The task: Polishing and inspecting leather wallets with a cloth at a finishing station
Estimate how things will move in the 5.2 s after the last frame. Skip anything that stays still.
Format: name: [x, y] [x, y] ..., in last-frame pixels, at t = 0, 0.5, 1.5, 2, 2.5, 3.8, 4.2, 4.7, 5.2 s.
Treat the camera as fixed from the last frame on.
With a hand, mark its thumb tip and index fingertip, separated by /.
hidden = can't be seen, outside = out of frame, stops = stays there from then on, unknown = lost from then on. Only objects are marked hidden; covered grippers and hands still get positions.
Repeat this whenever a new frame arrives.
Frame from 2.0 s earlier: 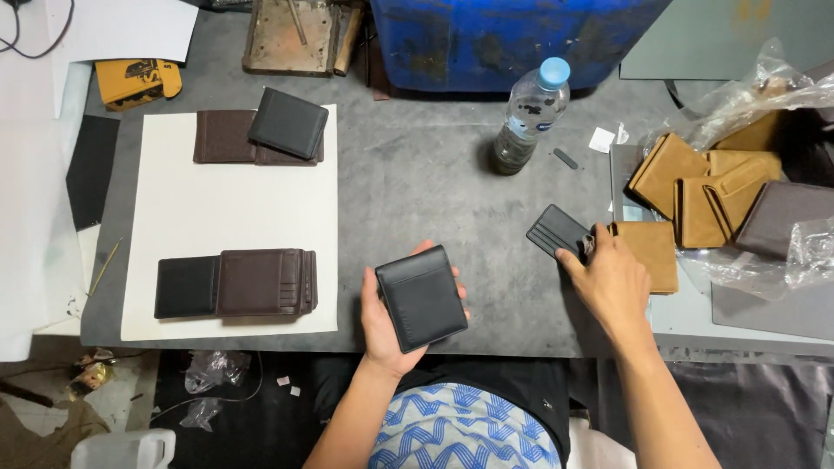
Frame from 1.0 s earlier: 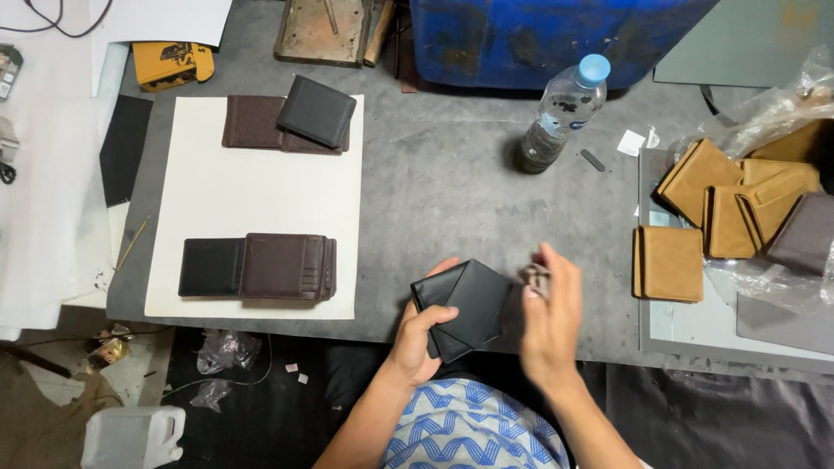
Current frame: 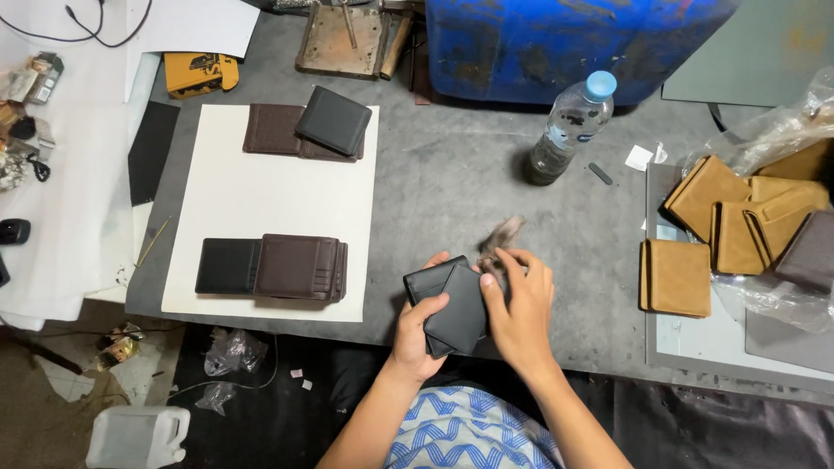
black leather wallet: [434, 297] [435, 307] [459, 346] [454, 358] [449, 352] [449, 347] [445, 346] [445, 331] [431, 317]
black card holder insert: [459, 310] [517, 290] [496, 275] [480, 300] [470, 304] [472, 305] [471, 300] hidden hidden
beige polishing cloth: [498, 242] [496, 224] stops
left hand: [446, 295]/[448, 257] [406, 285]/[440, 257] [439, 291]/[501, 321] [441, 294]/[499, 325] [435, 291]/[493, 337] [439, 288]/[494, 324] [433, 288]/[490, 328] [431, 295]/[478, 289] [404, 273]/[450, 261]
right hand: [488, 279]/[496, 252] [558, 281]/[568, 273] [530, 254]/[533, 247] [501, 277]/[501, 270] [486, 287]/[484, 283] [474, 296]/[477, 284] [480, 288]/[481, 279] [458, 294]/[456, 282] [422, 375]/[437, 270]

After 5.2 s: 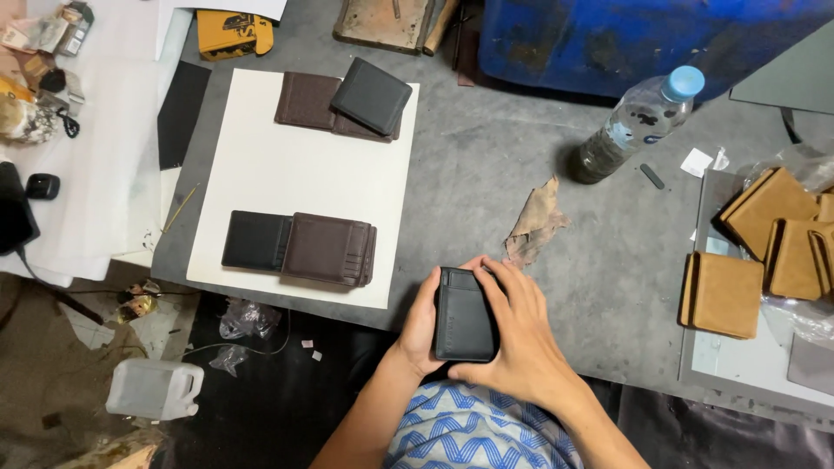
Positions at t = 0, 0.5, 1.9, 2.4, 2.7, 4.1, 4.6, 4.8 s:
black leather wallet: [464, 315] [408, 319] [202, 324] [152, 252] [156, 235] [220, 239] stops
left hand: [439, 267]/[487, 258] [405, 307]/[414, 287] [213, 343]/[206, 323] [218, 296]/[209, 282] [224, 268]/[230, 262] [247, 281]/[242, 266] [247, 284]/[243, 272] [256, 274]/[245, 268]
right hand: [450, 373]/[476, 269] [419, 360]/[444, 256] [258, 325]/[270, 302] [171, 220]/[176, 204] [177, 207]/[187, 187] [257, 218]/[262, 211] [262, 212]/[269, 202] [265, 212]/[267, 205]

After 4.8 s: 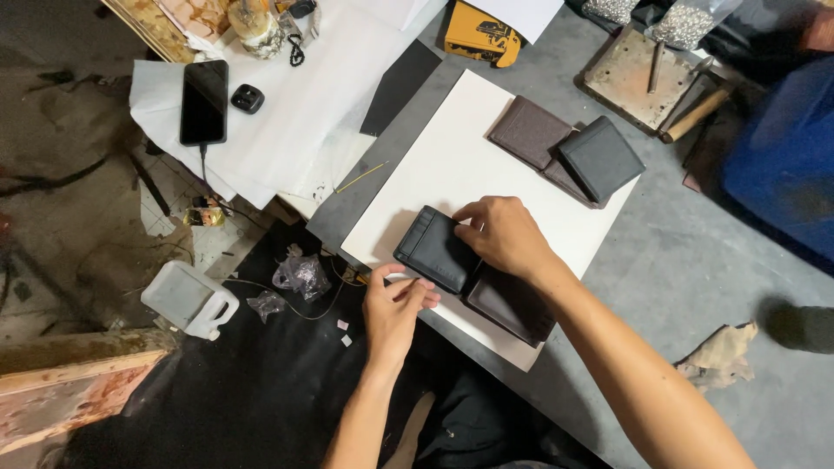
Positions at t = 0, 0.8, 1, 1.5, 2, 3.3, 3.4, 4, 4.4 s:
left hand: [422, 283]/[406, 268] [410, 284]/[402, 270] [407, 285]/[401, 272] [393, 304]/[402, 308] [579, 418]/[550, 449] outside outside outside outside
right hand: [459, 229]/[457, 219] [461, 234]/[459, 222] [468, 227]/[467, 219] [530, 212]/[521, 212] [640, 433]/[622, 424] outside outside outside outside

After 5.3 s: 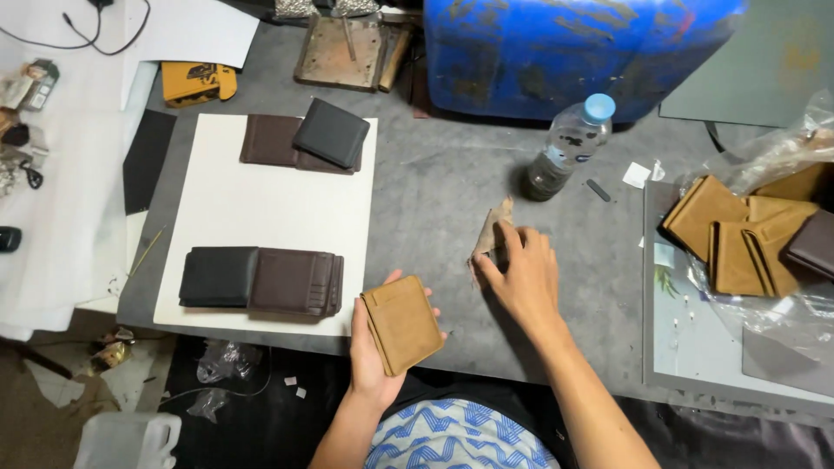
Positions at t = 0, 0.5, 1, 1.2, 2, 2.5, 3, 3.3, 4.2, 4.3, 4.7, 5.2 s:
beige polishing cloth: [490, 237] [432, 285] [447, 287] [446, 315] [478, 305] [429, 319] [481, 295] [477, 318] [395, 349] [412, 316] [410, 285] [472, 339]
tan leather wallet: [403, 323] [409, 284] [433, 277] [422, 277] [451, 303] [452, 299] [447, 317] [462, 304] [429, 290] [428, 290] [405, 299] [383, 277]
left hand: [358, 297]/[401, 271] [385, 279]/[418, 255] [401, 266]/[449, 246] [376, 247]/[430, 224] [403, 283]/[452, 254] [467, 305]/[473, 273] [420, 288]/[454, 263] [393, 274]/[426, 261] [385, 265]/[430, 239] [391, 268]/[439, 250] [388, 268]/[430, 240] [342, 250]/[375, 236]
right hand: [480, 258]/[497, 230] [407, 364]/[423, 293] [421, 390]/[428, 307] [438, 358]/[436, 337] [488, 309]/[479, 298] [435, 357]/[443, 285] [477, 302]/[477, 292] [492, 314]/[485, 302] [395, 426]/[402, 331] [408, 385]/[424, 295] [394, 353]/[428, 263] [496, 333]/[473, 332]

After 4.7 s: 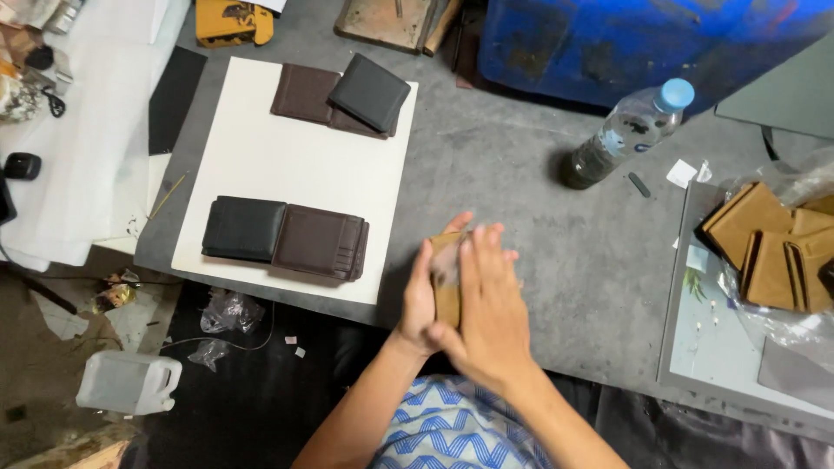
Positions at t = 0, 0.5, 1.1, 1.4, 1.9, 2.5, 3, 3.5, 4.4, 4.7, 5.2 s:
beige polishing cloth: [450, 262] [501, 323] [478, 302] [458, 274] [423, 335] [467, 315] [471, 303] [473, 275] [508, 256] [477, 313] [499, 345]
tan leather wallet: [450, 276] [432, 251] [440, 264] [450, 286] [447, 276] [461, 269] [450, 275] [469, 273] [479, 291] [471, 267] [467, 268]
left hand: [429, 241]/[472, 217] [384, 218]/[419, 207] [401, 255]/[431, 224] [450, 279]/[470, 236] [407, 255]/[450, 241] [425, 246]/[455, 224] [414, 255]/[447, 236] [435, 264]/[477, 247] [462, 260]/[508, 253] [440, 246]/[473, 229] [423, 242]/[463, 220]
right hand: [428, 328]/[469, 242] [527, 320]/[504, 316] [473, 315]/[468, 287] [436, 326]/[472, 251] [421, 353]/[415, 317] [473, 323]/[466, 315] [473, 326]/[470, 304] [446, 356]/[451, 281] [493, 309]/[517, 252] [446, 370]/[465, 321] [521, 340]/[503, 336]

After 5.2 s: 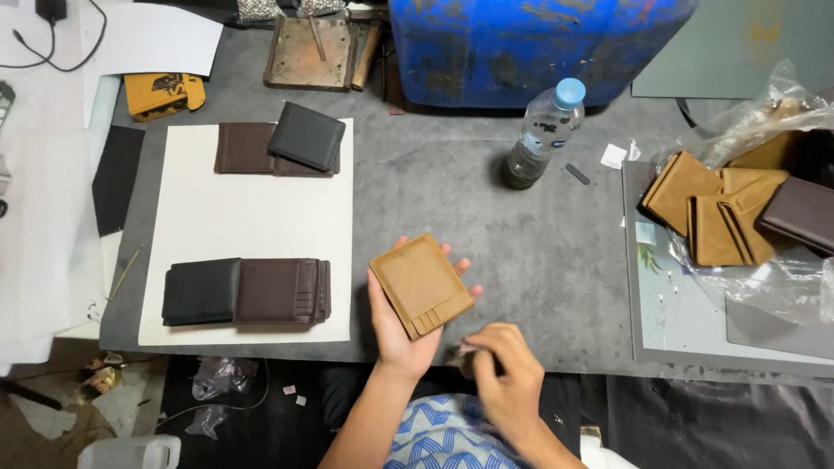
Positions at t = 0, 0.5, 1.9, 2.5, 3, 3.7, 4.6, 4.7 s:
beige polishing cloth: [465, 354] [493, 346] [489, 386] [479, 377] [516, 304] [468, 282] [515, 267] [519, 296]
tan leather wallet: [420, 285] [451, 296] [502, 319] [445, 299] [440, 306] [442, 238] [452, 270] [445, 280]
left hand: [371, 269]/[408, 240] [396, 282]/[422, 249] [401, 346]/[426, 271] [368, 298]/[413, 254] [402, 295]/[424, 262] [394, 248]/[417, 188] [427, 270]/[399, 219] [431, 274]/[420, 240]
right hand: [486, 345]/[467, 345] [477, 331]/[474, 326] [518, 330]/[524, 321] [498, 316]/[480, 314] [533, 303]/[535, 294] [509, 270]/[505, 258] [517, 284]/[519, 270] [502, 288]/[506, 273]

